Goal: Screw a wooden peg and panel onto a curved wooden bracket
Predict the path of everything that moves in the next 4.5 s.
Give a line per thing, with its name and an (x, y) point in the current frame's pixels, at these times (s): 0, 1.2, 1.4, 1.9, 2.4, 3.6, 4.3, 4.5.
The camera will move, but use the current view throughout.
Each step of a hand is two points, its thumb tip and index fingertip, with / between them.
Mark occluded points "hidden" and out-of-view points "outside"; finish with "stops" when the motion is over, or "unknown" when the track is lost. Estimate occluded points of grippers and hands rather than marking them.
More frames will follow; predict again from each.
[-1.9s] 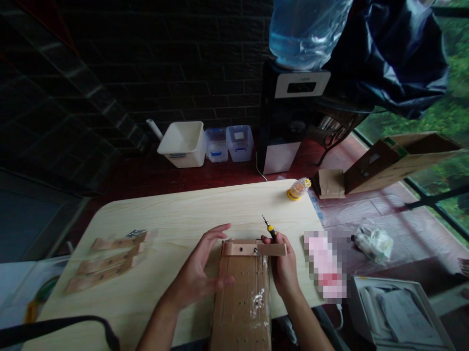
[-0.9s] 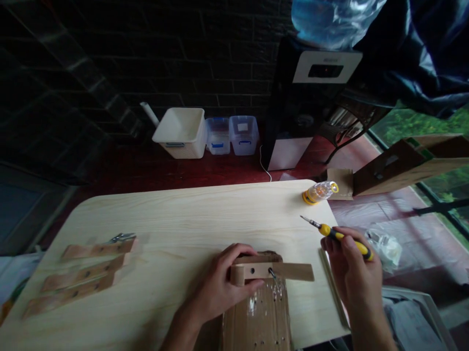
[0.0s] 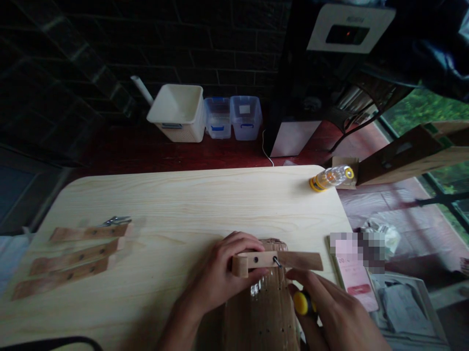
yellow and black screwdriver: hidden (282, 284) (282, 285) (285, 282) (280, 279) (275, 276) (409, 348) outside
curved wooden bracket: (276, 261) (274, 262) (274, 263) (275, 262) (273, 261) (273, 261) (279, 270) (287, 278)
brown cardboard panel: (260, 304) (255, 312) (255, 313) (254, 310) (251, 309) (252, 307) (259, 342) outside
left hand: (268, 272)/(266, 254) (262, 271)/(266, 256) (261, 271)/(266, 255) (263, 272)/(265, 256) (261, 272)/(264, 257) (259, 269)/(263, 255) (271, 289)/(262, 263) (285, 300)/(279, 303)

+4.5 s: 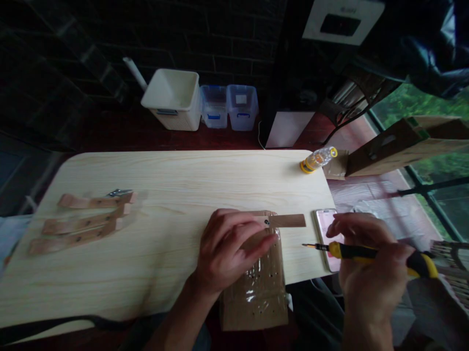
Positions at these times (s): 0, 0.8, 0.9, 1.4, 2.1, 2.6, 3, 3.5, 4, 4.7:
yellow and black screwdriver: (366, 254) (308, 210) (310, 209) (306, 223) (284, 236) (294, 247) (294, 244) (318, 272) (325, 272) (312, 252)
curved wooden bracket: (273, 221) (271, 221) (274, 224) (281, 240) (258, 261) (262, 262) (267, 258) (268, 263) stops
brown cardboard panel: (254, 275) (253, 263) (245, 265) (231, 248) (211, 235) (210, 236) (215, 236) stops
left hand: (271, 237)/(265, 230) (276, 289)/(275, 244) (265, 292)/(276, 245) (268, 272)/(266, 240) (257, 266)/(257, 258) (263, 266)/(265, 261) (265, 271)/(267, 259) unknown
right hand: (399, 241)/(337, 227) (318, 205)/(295, 198) (319, 205)/(297, 198) (302, 214)/(293, 207) (278, 228)/(275, 217) (289, 241)/(281, 226) (287, 239)/(280, 223) (318, 269)/(301, 242) (326, 273)/(306, 243) (304, 248)/(292, 228)

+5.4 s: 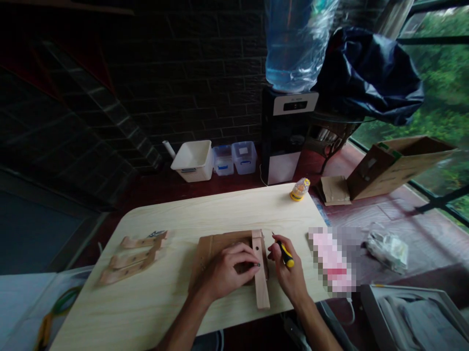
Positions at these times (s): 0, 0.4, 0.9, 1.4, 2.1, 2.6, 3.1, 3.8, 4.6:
yellow and black screwdriver: (284, 253) (291, 252) (287, 242) (279, 248) (271, 248) (272, 252) stops
right hand: (275, 246)/(272, 239) (280, 242)/(275, 237) (270, 251)/(272, 253) (266, 251)/(267, 254) (258, 253)/(260, 258) (258, 257)/(260, 260) (257, 258)/(259, 260) (258, 260)/(259, 261) (261, 263)/(257, 264)

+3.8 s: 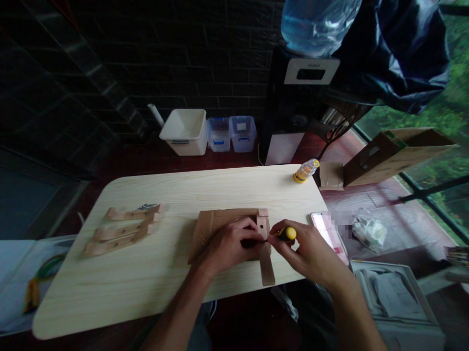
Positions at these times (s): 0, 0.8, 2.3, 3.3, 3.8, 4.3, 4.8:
yellow and black screwdriver: (286, 234) (283, 235) (269, 241) (270, 239) (269, 242) stops
right hand: (270, 240)/(270, 241) (272, 243)/(268, 244) (264, 254)/(254, 235) (273, 249)/(257, 233) (275, 252)/(258, 232) (276, 251)/(259, 231) (274, 254)/(258, 234)

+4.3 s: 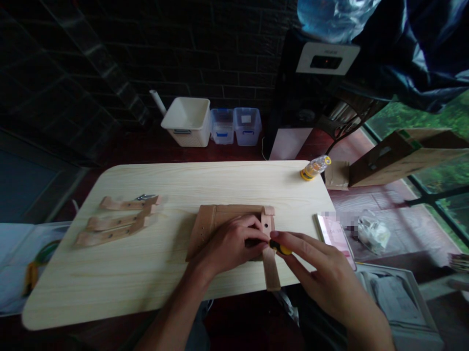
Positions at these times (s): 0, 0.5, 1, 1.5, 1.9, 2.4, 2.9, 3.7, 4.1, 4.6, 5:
right hand: (287, 256)/(268, 234) (283, 260)/(267, 237) (286, 263)/(265, 241) (288, 260)/(264, 243) (287, 258)/(264, 241) (287, 256)/(265, 237) (289, 254)/(268, 232) (289, 255)/(277, 234) stops

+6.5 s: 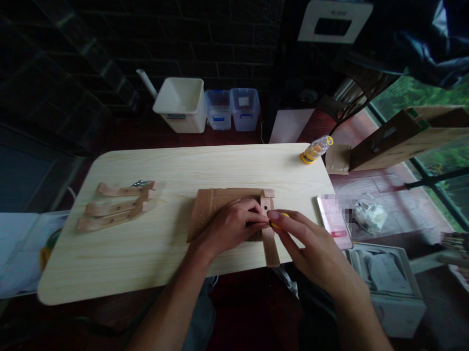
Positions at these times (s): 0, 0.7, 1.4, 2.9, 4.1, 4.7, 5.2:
right hand: (281, 236)/(266, 214) (279, 233)/(267, 212) (282, 234)/(272, 212) (279, 234)/(270, 210) (277, 239)/(262, 225) (276, 236)/(266, 221) (277, 234)/(267, 219)

